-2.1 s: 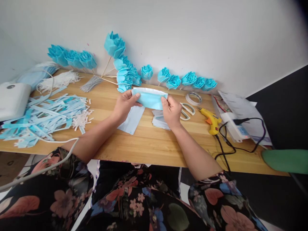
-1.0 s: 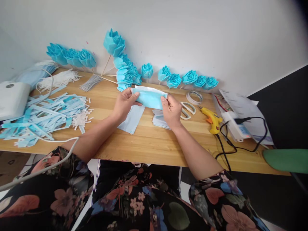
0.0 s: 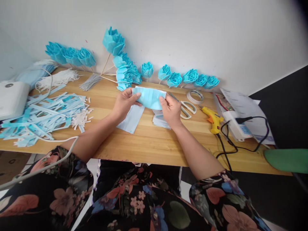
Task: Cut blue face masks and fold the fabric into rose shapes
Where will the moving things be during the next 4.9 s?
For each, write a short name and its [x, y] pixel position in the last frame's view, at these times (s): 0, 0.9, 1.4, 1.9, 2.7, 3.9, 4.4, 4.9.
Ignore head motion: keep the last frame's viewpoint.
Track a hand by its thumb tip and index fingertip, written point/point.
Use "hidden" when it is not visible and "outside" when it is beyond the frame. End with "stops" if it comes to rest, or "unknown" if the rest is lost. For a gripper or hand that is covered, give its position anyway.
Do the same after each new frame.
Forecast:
blue face mask fabric piece: [150, 98] [150, 105] [150, 97] [150, 101] [151, 95] [151, 96] [149, 103] [150, 96]
left hand: [144, 94]/[142, 96] [150, 101]/[146, 103] [143, 92]/[138, 94] [146, 96]/[143, 99] [142, 91]/[138, 93] [145, 94]/[142, 96] [151, 104]/[147, 104] [144, 93]/[142, 95]
right hand: [160, 98]/[163, 107] [153, 103]/[158, 111] [163, 97]/[164, 105] [158, 100]/[160, 108] [164, 96]/[165, 105] [163, 96]/[163, 104] [154, 103]/[155, 107] [163, 96]/[164, 104]

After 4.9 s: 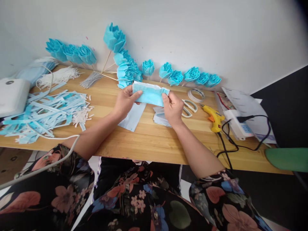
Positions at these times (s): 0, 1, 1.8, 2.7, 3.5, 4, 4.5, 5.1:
left hand: [145, 91]/[143, 93] [145, 92]/[143, 92] [147, 94]/[145, 95] [152, 98]/[149, 99] [149, 97]/[147, 98] [147, 93]/[144, 94] [148, 94]/[145, 96] [146, 93]/[144, 93]
right hand: [164, 94]/[165, 102] [164, 94]/[164, 102] [161, 96]/[162, 104] [159, 97]/[161, 106] [158, 98]/[160, 105] [165, 93]/[165, 102] [161, 96]/[162, 104] [165, 93]/[165, 102]

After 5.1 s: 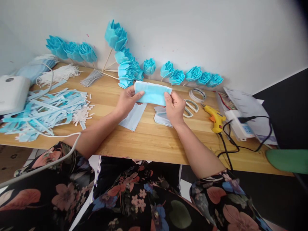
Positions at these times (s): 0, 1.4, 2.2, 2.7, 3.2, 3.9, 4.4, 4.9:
blue face mask fabric piece: [153, 93] [152, 93] [153, 94] [152, 95] [153, 96] [151, 99] [154, 94] [153, 94]
left hand: [147, 92]/[145, 92] [147, 91]/[145, 92] [147, 92]/[145, 93] [149, 94]/[148, 93] [150, 96]/[147, 96] [152, 99]/[151, 98] [147, 92]/[145, 94] [148, 91]/[143, 94]
right hand: [166, 93]/[166, 101] [166, 93]/[167, 103] [166, 93]/[167, 103] [162, 96]/[163, 104] [162, 95]/[166, 105] [157, 100]/[157, 106] [167, 93]/[167, 102] [165, 94]/[166, 103]

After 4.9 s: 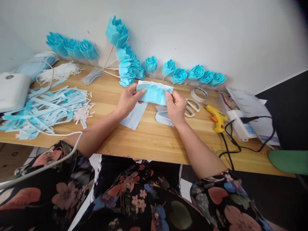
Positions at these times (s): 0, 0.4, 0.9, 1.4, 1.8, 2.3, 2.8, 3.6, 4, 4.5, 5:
left hand: [149, 90]/[145, 93] [152, 94]/[148, 96] [149, 90]/[146, 91] [152, 93]/[149, 94] [153, 95]/[151, 95] [150, 91]/[147, 92] [152, 95]/[150, 94] [150, 91]/[147, 92] [152, 94]/[150, 95] stops
right hand: [167, 92]/[168, 102] [159, 98]/[162, 106] [169, 91]/[169, 101] [162, 95]/[164, 104] [159, 97]/[161, 106] [169, 91]/[168, 100] [160, 97]/[163, 106] [168, 91]/[167, 100] [160, 96]/[163, 106] [171, 90]/[170, 100] [162, 95]/[163, 104]

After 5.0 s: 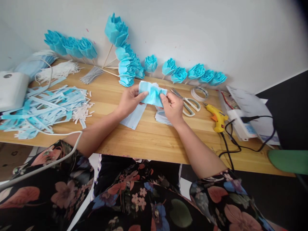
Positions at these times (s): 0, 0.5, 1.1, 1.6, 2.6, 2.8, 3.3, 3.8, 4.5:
right hand: [161, 94]/[163, 104] [158, 96]/[163, 106] [165, 92]/[165, 102] [157, 97]/[161, 107] [158, 97]/[162, 107] [160, 96]/[164, 106] [168, 91]/[168, 101] [157, 97]/[161, 107] [168, 91]/[171, 101]

